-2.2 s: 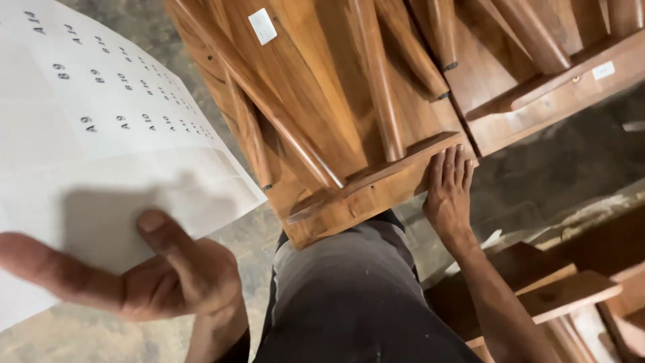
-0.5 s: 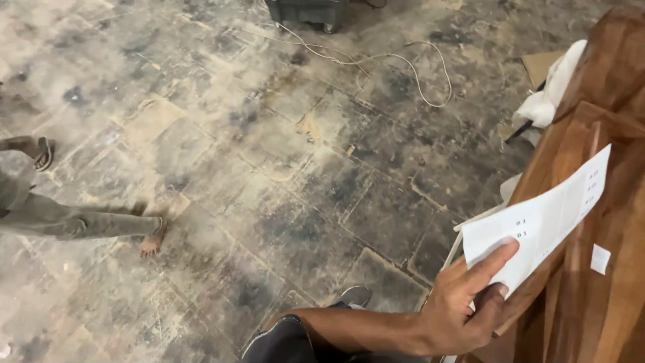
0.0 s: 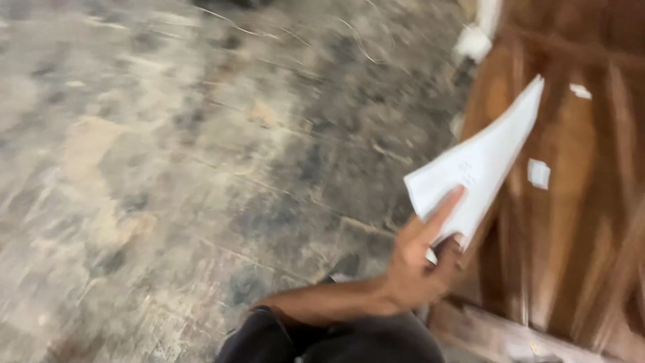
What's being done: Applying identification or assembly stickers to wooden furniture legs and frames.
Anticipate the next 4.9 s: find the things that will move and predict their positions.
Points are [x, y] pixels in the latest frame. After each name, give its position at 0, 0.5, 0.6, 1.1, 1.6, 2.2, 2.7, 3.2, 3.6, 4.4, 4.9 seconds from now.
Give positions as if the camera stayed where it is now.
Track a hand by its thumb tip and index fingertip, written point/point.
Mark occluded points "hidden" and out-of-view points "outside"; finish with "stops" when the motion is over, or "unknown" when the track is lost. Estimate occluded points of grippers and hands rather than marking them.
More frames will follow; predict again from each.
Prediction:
white sticker sheet: [476, 171] [526, 217] [536, 226] [575, 300] [559, 295] [513, 243] [495, 254] [488, 254] [485, 255] [498, 270] [540, 302]
small white label sticker: hidden [518, 185] [531, 198] [546, 246] [563, 299] outside outside [552, 362] outside stops
small white label sticker: hidden [510, 199] [521, 211] hidden hidden hidden [492, 236] [485, 239] [475, 243] hidden hidden
left hand: [454, 240]/[456, 194] [476, 244]/[493, 195] [484, 250]/[504, 207] [523, 300]/[563, 289] [513, 306]/[552, 307] [479, 262]/[501, 235] [466, 263]/[483, 233] [460, 266]/[477, 238] [455, 270]/[469, 239] [464, 280]/[483, 251] [492, 301]/[520, 279]

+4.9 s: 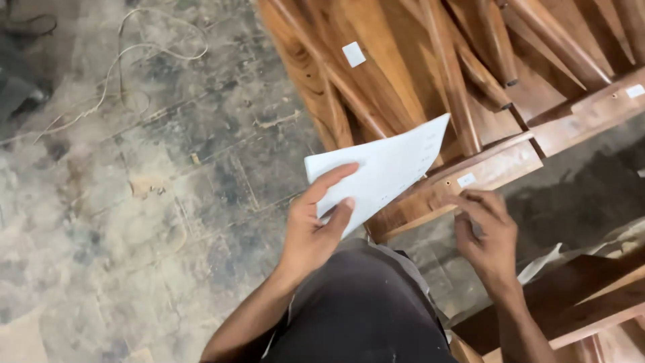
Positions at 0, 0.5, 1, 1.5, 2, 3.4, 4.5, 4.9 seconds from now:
white sticker sheet: [378, 171] [393, 197] [398, 199] [404, 200] [399, 202] [360, 94] [413, 111] [413, 109]
small white label sticker: hidden hidden [416, 193] [420, 193] [421, 198] [476, 179] [532, 138] [514, 148]
left hand: [351, 201]/[352, 168] [377, 218]/[404, 187] [385, 231]/[404, 203] [386, 226]/[402, 205] [392, 231]/[407, 200] [392, 162]/[412, 121] [430, 192]/[459, 142] [431, 189]/[461, 143]
right hand: [460, 223]/[443, 201] [409, 197]/[418, 166] [412, 206]/[420, 180] [418, 208]/[424, 186] [421, 210]/[423, 189] [483, 181]/[488, 179] [533, 144]/[545, 144] [520, 154]/[531, 149]

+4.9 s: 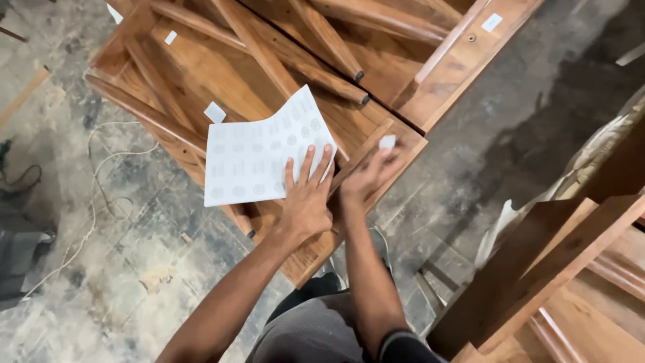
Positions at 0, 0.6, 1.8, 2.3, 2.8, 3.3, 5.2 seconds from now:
white sticker sheet: [266, 153] [267, 153] [267, 155] [268, 157] [267, 157] [268, 158] outside
small white label sticker: [387, 142] [358, 179] hidden hidden hidden hidden [357, 175]
left hand: [325, 217]/[331, 163] [326, 214]/[331, 161] [327, 218]/[331, 163] [328, 216]/[332, 160] [330, 220]/[332, 167] [325, 219]/[331, 167] outside
right hand: [392, 148]/[407, 135] [367, 180]/[370, 173] [370, 172]/[376, 172] [369, 183]/[368, 177] [377, 169]/[379, 166] [371, 179]/[374, 179] outside

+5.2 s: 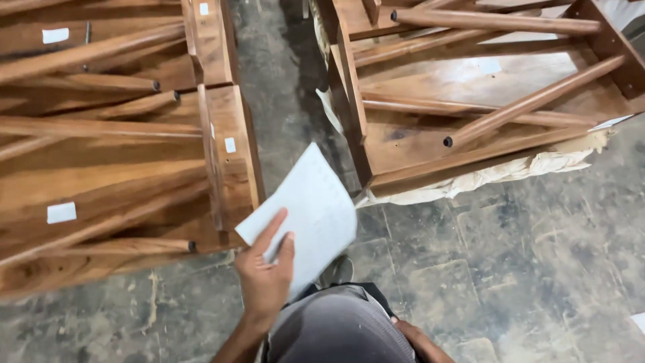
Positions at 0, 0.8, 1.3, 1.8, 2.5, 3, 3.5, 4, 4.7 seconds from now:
white sticker sheet: [302, 217] [267, 116] outside outside outside outside outside outside outside
wooden two-leg frame: [423, 81] [423, 81] [423, 81] [423, 81] [423, 81] [423, 81] [423, 81] [423, 77] [435, 72]
wooden two-leg frame: [544, 55] [544, 55] [544, 55] [544, 55] [544, 55] [540, 40] [518, 10] outside outside
left hand: [290, 235]/[282, 210] [322, 166]/[283, 135] [303, 22]/outside outside outside [445, 27]/[438, 17] [419, 30]/[414, 21] [415, 30]/[415, 18] [410, 28]/[413, 18]
right hand: [408, 342]/[398, 318] [403, 232]/[410, 217] [351, 142]/[382, 123] [355, 131]/[369, 126] [366, 114]/[388, 109] [459, 138]/[496, 149] [432, 140]/[472, 146] [373, 105]/[399, 99] [388, 115]/[413, 100]

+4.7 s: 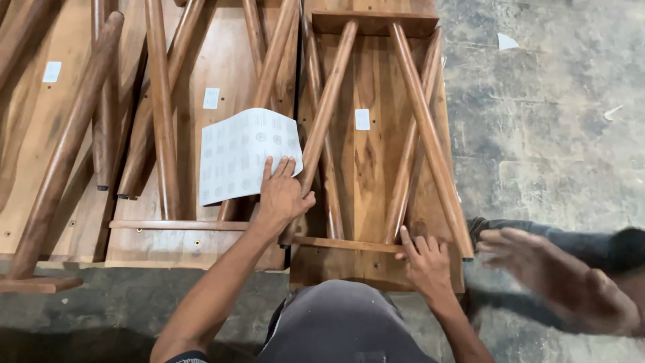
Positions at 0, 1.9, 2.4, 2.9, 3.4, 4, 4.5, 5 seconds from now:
white sticker sheet: [248, 154] hidden hidden [139, 151] [349, 186] [345, 178] [363, 229] [292, 322]
right hand: [407, 256]/[404, 228] [348, 281]/[366, 264] [395, 276]/[423, 280] [311, 283]/[332, 260] [361, 262]/[387, 265] [333, 238]/[353, 246] [290, 330]/[296, 326] outside/[400, 360]

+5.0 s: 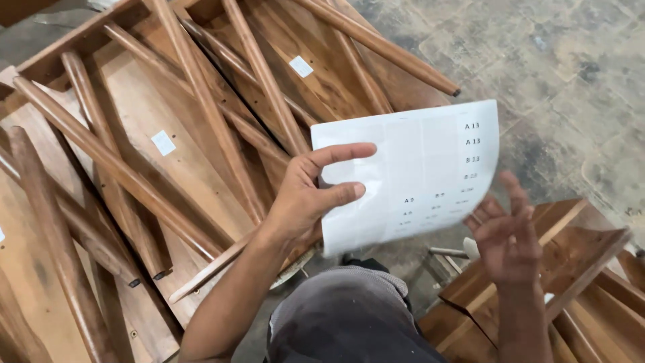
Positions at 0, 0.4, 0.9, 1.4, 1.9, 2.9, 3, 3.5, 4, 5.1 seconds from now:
white sticker sheet: [403, 176] [398, 205] [366, 215] [347, 221] [267, 233] [276, 234] [275, 238] [279, 244] [295, 236] [303, 228]
small white label sticker: hidden hidden [418, 213] [417, 197] [400, 173] [397, 169] [394, 177] stops
left hand: [365, 189]/[371, 146] [331, 243]/[360, 196] [345, 257]/[357, 249] [321, 250]/[334, 248] [254, 278]/[267, 259] [263, 277]/[276, 260] [261, 279]/[273, 266] [258, 287]/[276, 271] [276, 279]/[297, 268] [286, 259]/[281, 230]
right hand: [498, 210]/[485, 176] [445, 224]/[490, 177] [396, 231]/[394, 211] [427, 199]/[427, 194] [405, 169]/[406, 166] [395, 173]/[406, 172] [396, 175]/[403, 177] [402, 172]/[400, 171] [401, 188]/[400, 183] [409, 178]/[409, 175]

